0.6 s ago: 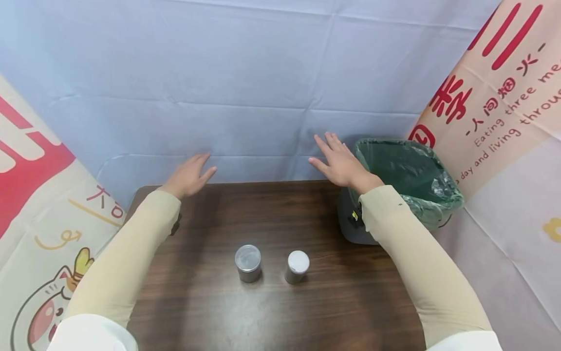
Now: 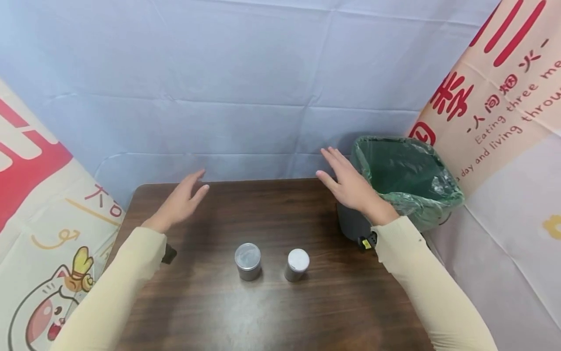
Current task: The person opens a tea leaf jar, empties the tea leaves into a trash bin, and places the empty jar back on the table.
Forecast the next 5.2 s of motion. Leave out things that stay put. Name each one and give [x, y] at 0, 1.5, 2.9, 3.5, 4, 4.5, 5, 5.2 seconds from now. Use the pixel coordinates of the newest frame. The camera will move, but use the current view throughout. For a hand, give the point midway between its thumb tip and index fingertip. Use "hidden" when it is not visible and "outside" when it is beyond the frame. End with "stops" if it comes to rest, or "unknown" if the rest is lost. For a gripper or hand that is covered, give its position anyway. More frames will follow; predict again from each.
clear plastic jar of tea leaves: [249, 265] [249, 264] [264, 254] [270, 255] stops
clear plastic jar lid: [247, 255] [249, 256] [275, 246] [287, 248] [290, 249] stops
left hand: [213, 178] [258, 259] [271, 257] [279, 256] [282, 257] [284, 260] stops
right hand: [325, 161] [340, 225] [314, 231] [296, 240] [291, 246] [294, 247] stops

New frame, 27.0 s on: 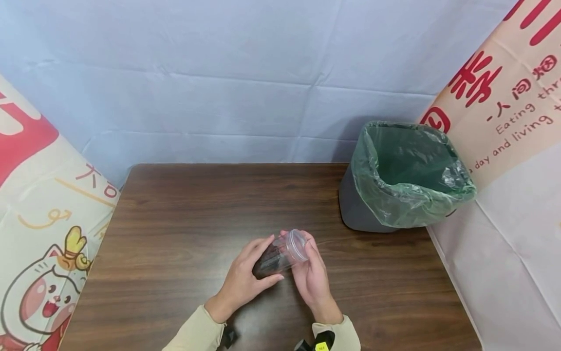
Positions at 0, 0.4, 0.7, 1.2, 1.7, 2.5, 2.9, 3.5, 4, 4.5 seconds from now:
clear plastic jar lid: [298, 245] [299, 245] [298, 245] [299, 244] [299, 243] [298, 244] [299, 244] [301, 242] [312, 237] [314, 240]
right hand: [307, 237] [307, 234] [309, 235] [303, 241] [304, 239] [305, 240] [306, 240] [309, 239] [317, 233] [319, 234]

